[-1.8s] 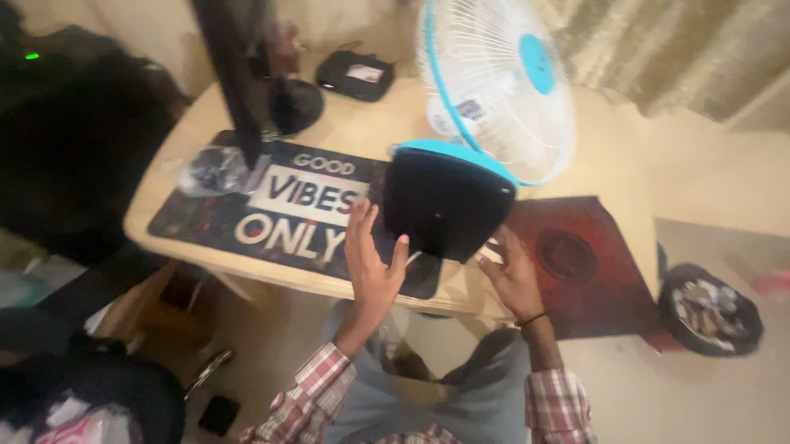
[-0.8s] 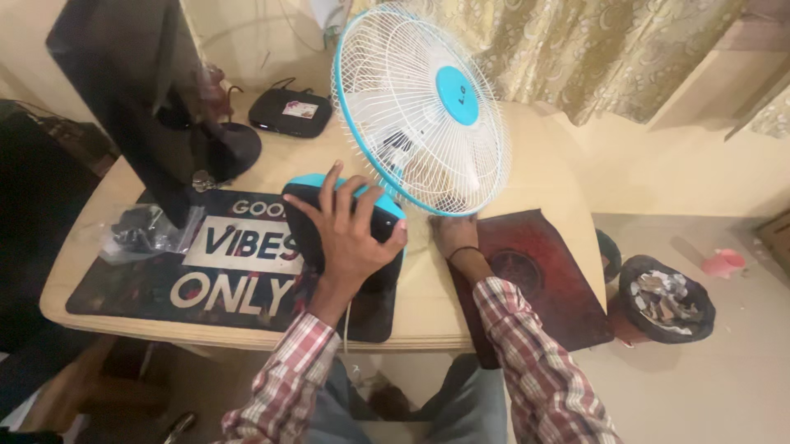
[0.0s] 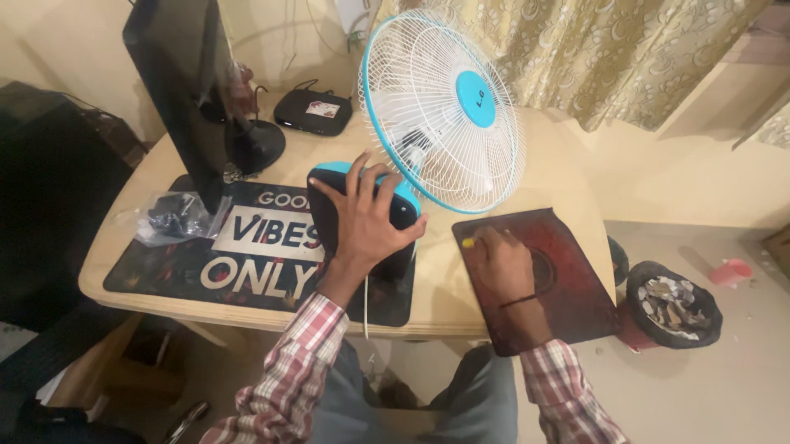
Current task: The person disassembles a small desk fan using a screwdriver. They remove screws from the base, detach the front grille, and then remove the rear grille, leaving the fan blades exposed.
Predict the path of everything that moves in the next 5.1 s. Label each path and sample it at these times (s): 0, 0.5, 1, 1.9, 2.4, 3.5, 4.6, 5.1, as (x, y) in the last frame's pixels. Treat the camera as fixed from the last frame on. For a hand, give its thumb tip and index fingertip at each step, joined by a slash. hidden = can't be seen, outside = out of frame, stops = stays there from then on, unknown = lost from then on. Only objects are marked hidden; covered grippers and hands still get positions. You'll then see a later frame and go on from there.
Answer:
white and turquoise desk fan: (417, 148) (414, 156) (419, 156) (434, 157) (435, 161) (437, 155) (442, 147) (445, 146)
yellow-handled screwdriver: (470, 243) (424, 249) (470, 230) (485, 226) (468, 248) (467, 237) (493, 227) (497, 241)
small silver screw: (459, 214) (459, 214) (459, 214) (459, 214) (459, 214) (459, 214) (488, 202) (493, 203)
left hand: (424, 217)/(399, 180) (424, 229)/(396, 180) (369, 207)/(326, 146) (410, 207)/(355, 164) (450, 229)/(474, 183) (458, 220)/(463, 186) (472, 219)/(486, 177) (476, 214)/(487, 180)
right hand: (473, 242)/(476, 238) (424, 248)/(427, 245) (459, 235)/(455, 219) (468, 238)/(478, 210) (471, 264)/(465, 236) (469, 247)/(463, 221) (491, 233)/(484, 216) (503, 231)/(486, 224)

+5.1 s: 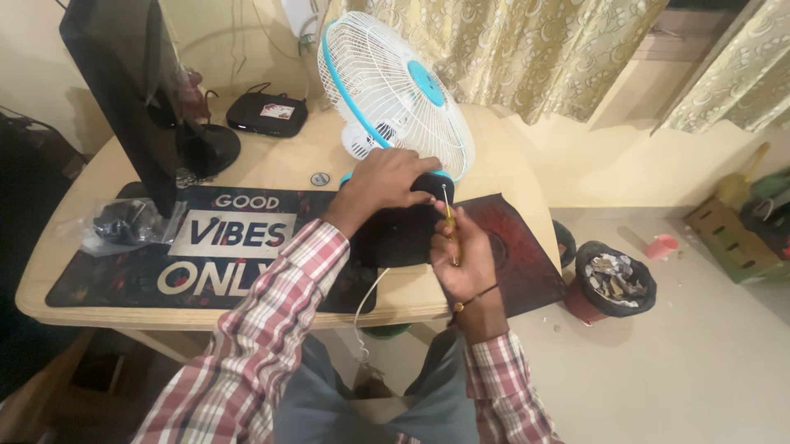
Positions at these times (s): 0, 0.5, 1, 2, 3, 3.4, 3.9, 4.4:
yellow-handled screwdriver: (451, 222) (447, 208) (447, 197) (444, 200) (443, 216) (446, 200) (442, 219) (441, 212)

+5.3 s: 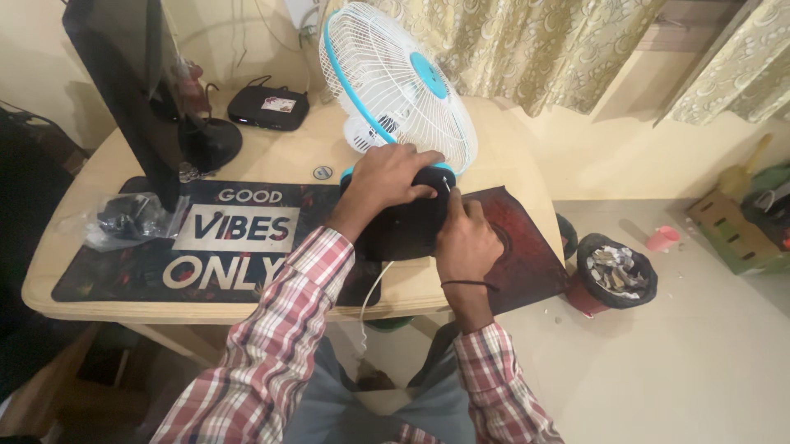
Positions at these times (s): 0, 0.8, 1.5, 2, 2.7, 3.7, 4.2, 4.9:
yellow-handled screwdriver: (449, 190) (452, 190) (452, 191) (448, 190) (436, 180) (441, 179) (434, 189) (445, 182)
right hand: (455, 211)/(456, 192) (442, 173)/(447, 190) (443, 181)/(453, 189) (438, 176)/(444, 192) (441, 185)/(450, 182) (436, 178)/(444, 183) (438, 188)/(445, 181) (440, 183)/(447, 186)

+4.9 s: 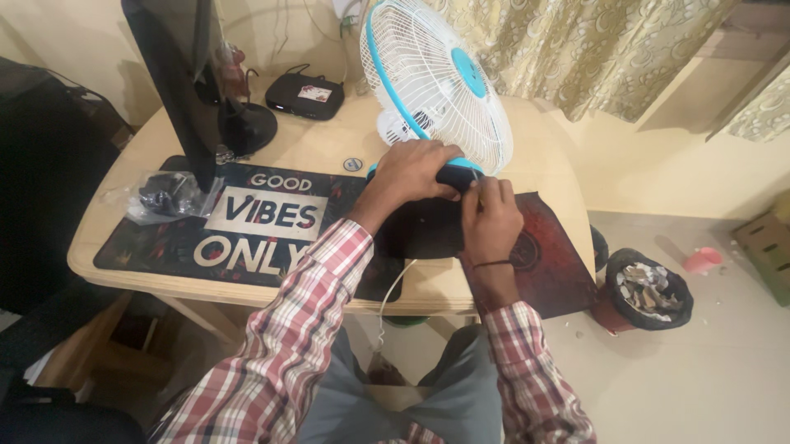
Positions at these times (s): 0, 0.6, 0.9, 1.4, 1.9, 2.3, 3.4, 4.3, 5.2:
yellow-handled screwdriver: (478, 183) (574, 218) (557, 208) (534, 201) (538, 203) (565, 214) (511, 227) (500, 231) (469, 281)
left hand: (454, 199)/(457, 158) (455, 201)/(466, 154) (458, 197)/(468, 149) (459, 198)/(468, 147) (460, 200)/(470, 147) (470, 210)/(481, 162) (406, 258)/(404, 230) (371, 250)/(366, 223) (467, 238)/(499, 211)
right hand: (472, 183)/(479, 187) (551, 213)/(554, 210) (540, 208)/(541, 206) (528, 204)/(529, 203) (530, 212)/(531, 207) (558, 219)/(564, 201) (479, 251)/(479, 240) (509, 238)/(518, 236) (475, 297)/(467, 283)

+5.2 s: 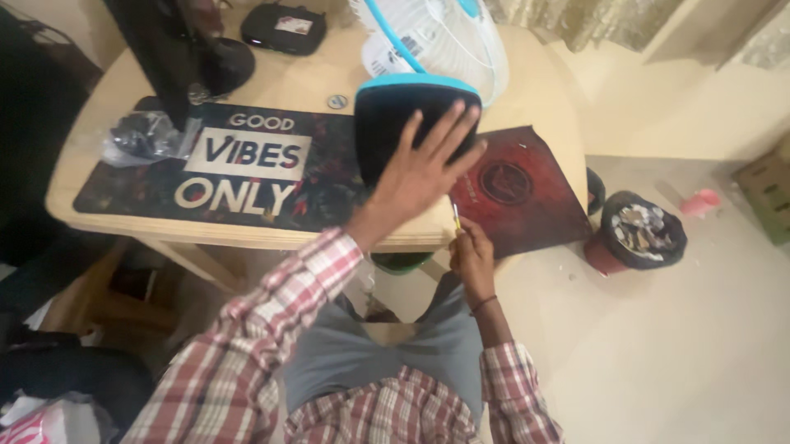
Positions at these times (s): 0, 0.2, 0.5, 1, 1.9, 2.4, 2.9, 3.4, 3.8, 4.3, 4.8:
white and turquoise desk fan: (428, 68) (428, 68) (426, 69) (421, 60) (373, 44) (402, 41) (374, 56) (368, 62) (372, 62) (360, 67) (356, 72)
yellow-handled screwdriver: (456, 217) (458, 217) (468, 210) (489, 188) (453, 163) (486, 159) (488, 134) (489, 139) (491, 150) (485, 143) (488, 156)
left hand: (452, 169)/(484, 137) (459, 153)/(499, 79) (455, 131)/(448, 79) (444, 125)/(426, 76) (391, 71)/(352, 43) (414, 69)/(368, 44) (384, 72)/(348, 68) (380, 94)/(345, 82) (392, 99)/(357, 82) (374, 108)/(344, 94) (445, 128)/(442, 75)
right hand: (462, 232)/(454, 220) (463, 222)/(453, 212) (463, 215)/(458, 211) (471, 185)/(467, 177) (433, 155)/(432, 145) (464, 154)/(463, 142) (469, 131)/(467, 121) (467, 136)/(464, 126) (470, 147)/(470, 144) (465, 142)/(464, 133) (470, 157)/(467, 146)

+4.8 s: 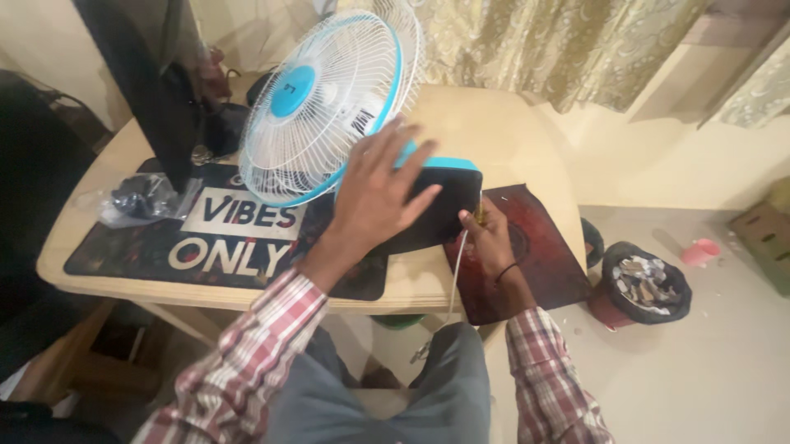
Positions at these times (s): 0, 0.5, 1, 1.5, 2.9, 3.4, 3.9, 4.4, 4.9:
yellow-handled screwdriver: (480, 212) (475, 211) (487, 210) (489, 185) (482, 188) (487, 197) (480, 185) (472, 172) (489, 200)
left hand: (435, 190)/(429, 144) (476, 193)/(466, 170) (471, 175)/(463, 155) (468, 174)/(466, 149) (454, 188)/(463, 156) (452, 193)/(466, 157) (453, 193)/(468, 156) (451, 192)/(463, 154) (449, 192)/(461, 149)
right hand: (462, 213)/(459, 202) (455, 212)/(454, 199) (468, 213)/(472, 195) (493, 200)/(488, 175) (489, 185)/(478, 186) (486, 184)/(480, 189) (475, 204)/(479, 185) (479, 197)/(475, 178) (485, 206)/(484, 191)

